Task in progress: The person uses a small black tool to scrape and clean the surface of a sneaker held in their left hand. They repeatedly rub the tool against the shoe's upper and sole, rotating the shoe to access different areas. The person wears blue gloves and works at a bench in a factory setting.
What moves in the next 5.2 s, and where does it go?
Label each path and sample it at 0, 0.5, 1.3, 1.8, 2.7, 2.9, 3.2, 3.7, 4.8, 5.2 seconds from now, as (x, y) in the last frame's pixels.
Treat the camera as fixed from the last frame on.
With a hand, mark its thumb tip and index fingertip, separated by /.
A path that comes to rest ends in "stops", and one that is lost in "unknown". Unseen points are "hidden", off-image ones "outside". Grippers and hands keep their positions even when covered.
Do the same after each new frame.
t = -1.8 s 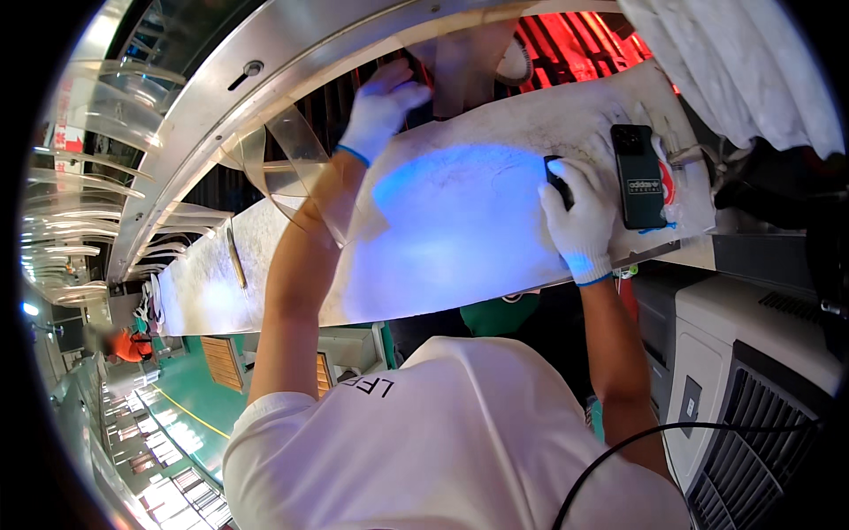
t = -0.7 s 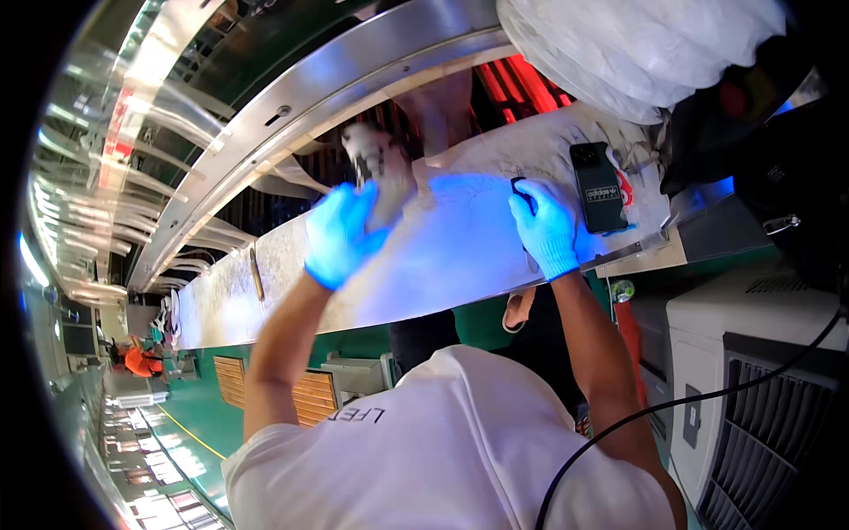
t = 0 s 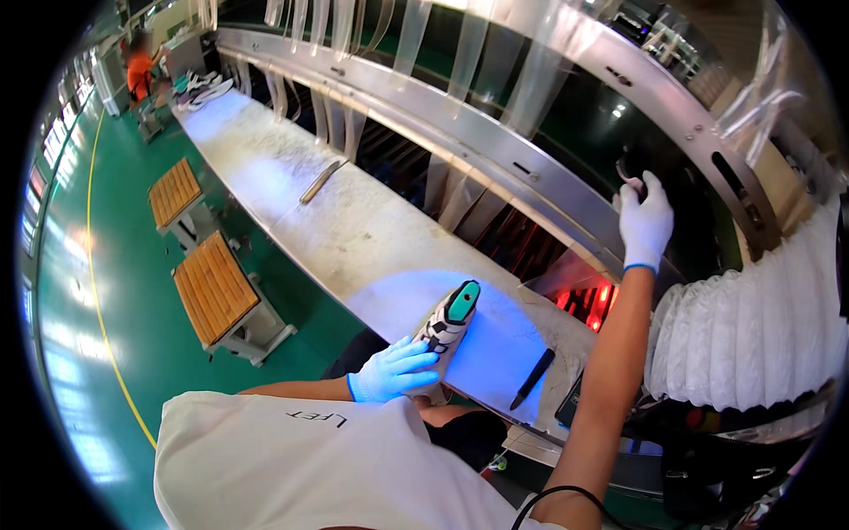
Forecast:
white and black sneaker upper on a green last: (443, 331) (442, 332) (486, 361) (483, 373) (467, 380) (468, 380) (469, 381) (470, 377) (469, 354) (451, 353)
black and pink shoe sole: (629, 172) (560, 311) (481, 412) (474, 416) (454, 423) (453, 424) (446, 426) (439, 423) (428, 372) (424, 385)
left hand: (415, 383)/(432, 375) (414, 387)/(428, 377) (478, 377)/(494, 341) (450, 421)/(454, 401) (448, 431)/(426, 418) (441, 431)/(433, 410) (436, 433)/(447, 397) (432, 426)/(447, 397) (429, 391)/(438, 358) (417, 380)/(427, 349)
right hand: (629, 183)/(644, 173) (514, 386)/(522, 380) (498, 415)/(519, 396) (472, 423)/(494, 409) (445, 422)/(468, 426) (443, 422)/(467, 427) (436, 423)/(483, 413) (418, 422)/(479, 398) (401, 376)/(451, 362) (395, 394)/(436, 389)

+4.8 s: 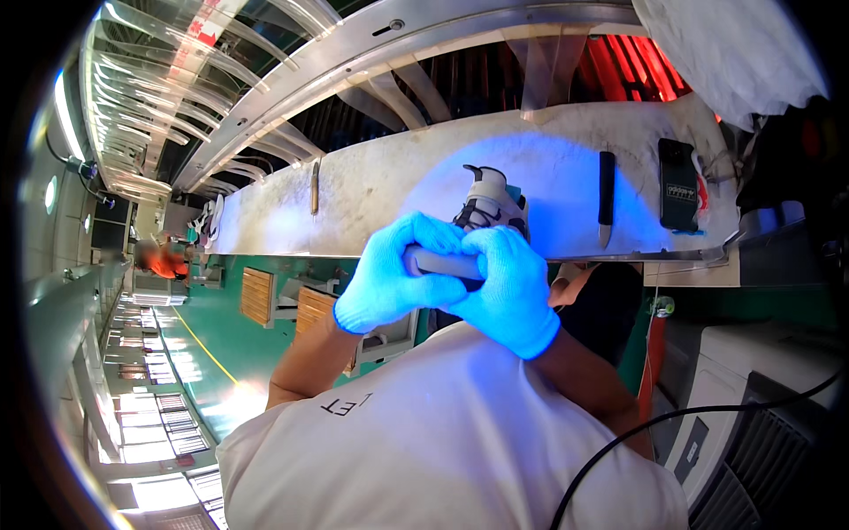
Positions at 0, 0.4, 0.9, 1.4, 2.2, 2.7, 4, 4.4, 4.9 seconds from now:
white and black sneaker upper on a green last: (480, 223) (472, 234) (470, 228) (467, 221) (463, 200) (465, 197) (466, 205) (467, 197) (504, 197)
black and pink shoe sole: (448, 269) (467, 283) (466, 280) (459, 266) (449, 243) (443, 239) (464, 241) (448, 240) (501, 245)
left hand: (454, 289)/(449, 248) (444, 284)/(433, 248) (444, 289)/(430, 253) (439, 273)/(427, 237) (430, 234)/(426, 202) (454, 234)/(430, 207) (462, 249)/(437, 215) (483, 236)/(450, 207) (450, 268)/(436, 221)
right hand: (433, 289)/(466, 243) (454, 309)/(492, 279) (459, 291)/(488, 260) (451, 285)/(477, 230) (442, 263)/(467, 213) (441, 257)/(466, 205) (452, 258)/(479, 203) (454, 255)/(482, 197) (509, 281)/(542, 228)

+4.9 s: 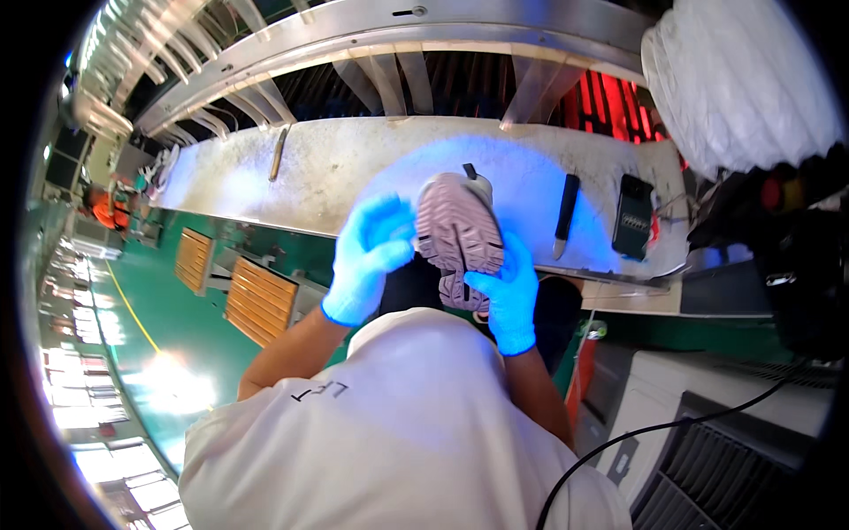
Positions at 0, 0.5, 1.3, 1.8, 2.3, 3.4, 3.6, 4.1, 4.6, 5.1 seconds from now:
white and black sneaker upper on a green last: (471, 196) (489, 232) (412, 246) (448, 255) (442, 247) (481, 272) (486, 277) (491, 278) (476, 258) (469, 261)
black and pink shoe sole: (459, 241) (494, 274) (392, 274) (412, 267) (407, 258) (462, 326) (466, 331) (479, 342) (466, 323) (454, 305)
left hand: (414, 251)/(405, 205) (477, 300)/(462, 268) (404, 331)/(393, 310) (420, 352)/(435, 324) (442, 336)/(438, 305) (488, 369)/(507, 333) (498, 368)/(517, 341) (495, 359)/(514, 336) (490, 353)/(510, 320) (453, 333)/(447, 287)
right hand: (463, 276)/(500, 233) (478, 305)/(530, 222) (375, 338)/(402, 255) (417, 362)/(444, 288) (451, 312)/(446, 268) (477, 364)/(532, 308) (490, 366)/(527, 317) (496, 366)/(514, 318) (480, 347)/(506, 292) (439, 326)/(460, 259)

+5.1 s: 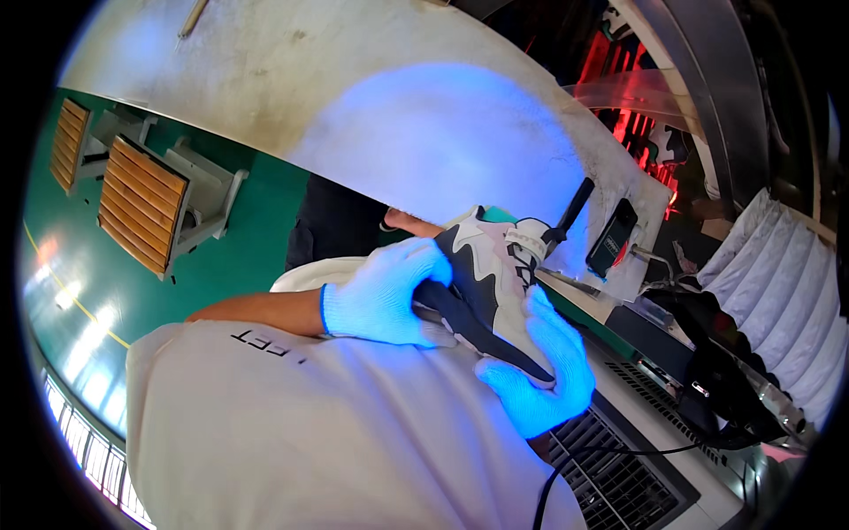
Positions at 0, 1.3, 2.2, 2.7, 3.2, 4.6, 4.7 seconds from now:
white and black sneaker upper on a green last: (496, 278) (486, 185) (508, 203) (480, 174) (484, 171) (479, 158) (480, 157)
black and pink shoe sole: (472, 331) (465, 243) (472, 235) (470, 223) (468, 234) (482, 241) (485, 240)
left hand: (441, 336)/(443, 281) (498, 279)/(528, 257) (488, 244)/(540, 195) (445, 231)/(457, 201) (462, 247)/(482, 233) (482, 241)/(504, 198) (475, 248)/(502, 206)
right hand: (469, 369)/(526, 316) (489, 280)/(515, 249) (479, 256)/(520, 213) (466, 246)/(514, 200) (468, 254)/(499, 225) (483, 227)/(498, 189) (485, 220)/(500, 187)

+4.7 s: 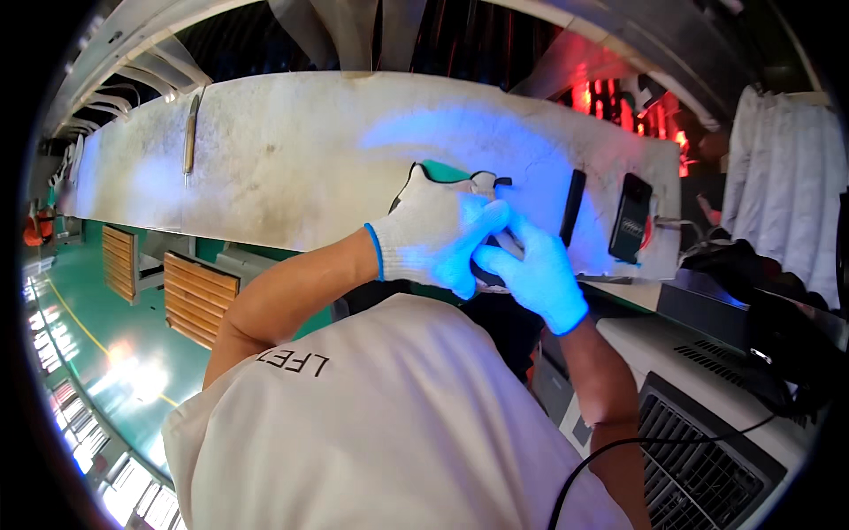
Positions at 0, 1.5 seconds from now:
white and black sneaker upper on a green last: (454, 195) (561, 211)
black and pink shoe sole: (483, 269) (554, 256)
left hand: (472, 280)/(487, 233) (523, 269)/(540, 178)
right hand: (478, 250)/(488, 213) (586, 231)/(597, 149)

